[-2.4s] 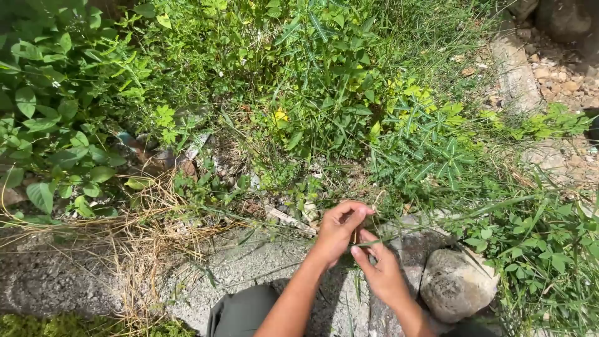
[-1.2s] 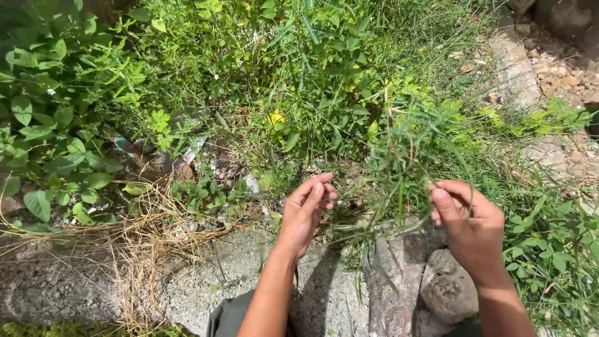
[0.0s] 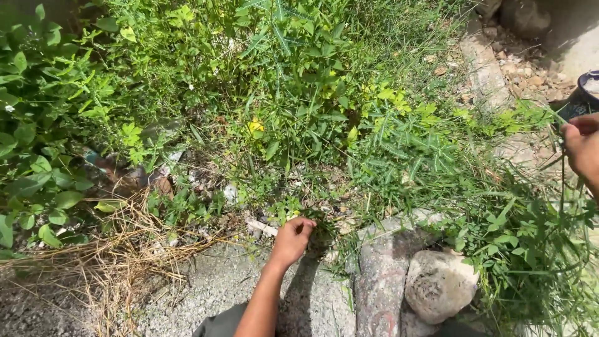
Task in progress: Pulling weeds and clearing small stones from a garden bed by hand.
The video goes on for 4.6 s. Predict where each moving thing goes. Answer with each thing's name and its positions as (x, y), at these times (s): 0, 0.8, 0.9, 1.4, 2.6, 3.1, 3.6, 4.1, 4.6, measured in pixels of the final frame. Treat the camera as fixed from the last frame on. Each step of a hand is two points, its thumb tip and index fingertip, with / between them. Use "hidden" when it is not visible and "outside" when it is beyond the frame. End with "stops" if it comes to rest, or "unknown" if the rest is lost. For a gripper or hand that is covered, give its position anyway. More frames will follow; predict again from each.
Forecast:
bunch of long grass stems: (564, 173) (524, 186) (524, 186) hidden hidden hidden hidden hidden hidden
left hand: (310, 225)/(317, 224) (301, 229)/(299, 213) (302, 230)/(300, 215) (303, 235)/(301, 220) (317, 241)/(317, 241) (321, 244)/(323, 240) (331, 225)/(333, 221) (356, 196)/(363, 180) (339, 224)/(341, 207)
right hand: (554, 129)/(559, 121) (322, 235)/(325, 226) (314, 234)/(323, 224) (308, 213)/(308, 220) (337, 254)/(327, 251) (362, 238)/(361, 222) (377, 234)/(376, 234) (371, 239)/(370, 231) (372, 239)/(371, 228)

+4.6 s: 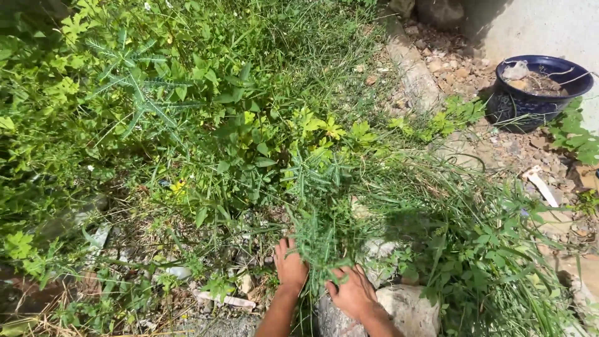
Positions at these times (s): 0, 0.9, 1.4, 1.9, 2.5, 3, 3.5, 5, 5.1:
clump of grassy weeds: (299, 248) (311, 251) (311, 253) outside outside (500, 321) hidden hidden hidden
left hand: (296, 264)/(295, 245) (323, 254)/(319, 262) (307, 271)/(315, 270) (301, 307)/(301, 325) (309, 312)/(308, 293) (304, 310)/(308, 305) (311, 315)/(317, 316) (326, 299)/(333, 308) (331, 297)/(335, 309)
right hand: (326, 281)/(326, 265) (331, 290)/(338, 284) (335, 300)/(339, 277) (325, 282)/(326, 266) (321, 303)/(310, 285) (473, 251)/(476, 246) unknown

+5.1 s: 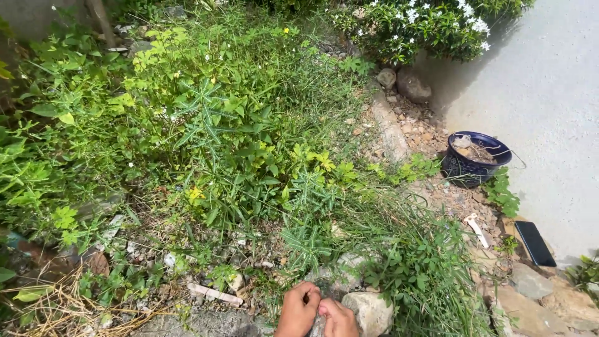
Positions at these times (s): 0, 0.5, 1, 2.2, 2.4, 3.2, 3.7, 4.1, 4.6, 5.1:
thin grass sprig: hidden hidden hidden (286, 276) (285, 282) (325, 285) hidden hidden hidden hidden
small leafy weed: hidden hidden hidden (196, 257) (196, 257) (196, 257) (196, 257) (184, 260) (228, 292) (331, 326)
left hand: (316, 291)/(318, 300) (332, 306)/(331, 313) (299, 294)/(305, 297) (267, 317)/(273, 322) (266, 316)/(274, 320) (256, 307)/(262, 302) (200, 291)/(203, 252) (191, 284)/(186, 294) (259, 321)/(250, 328) (345, 331)/(349, 332)
right hand: (331, 312)/(323, 315) (362, 328)/(356, 327) (483, 285)/(473, 285) (277, 285)/(291, 277) (290, 299)/(285, 300) (340, 285)/(334, 278) (419, 292)/(422, 266) (405, 324)/(405, 304) (386, 328)/(383, 316) outside/(348, 307)

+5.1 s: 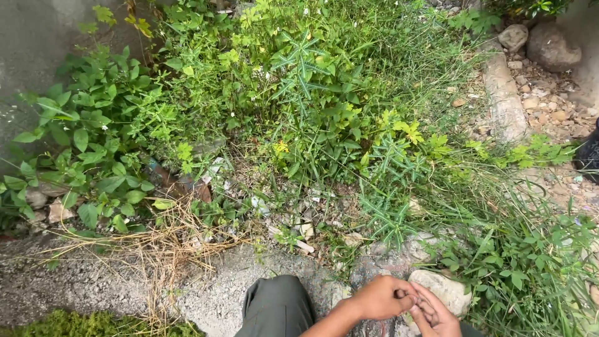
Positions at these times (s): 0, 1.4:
left hand: (412, 302)/(416, 304) (282, 244)/(284, 221)
right hand: (411, 310)/(418, 283) (422, 295)/(417, 288)

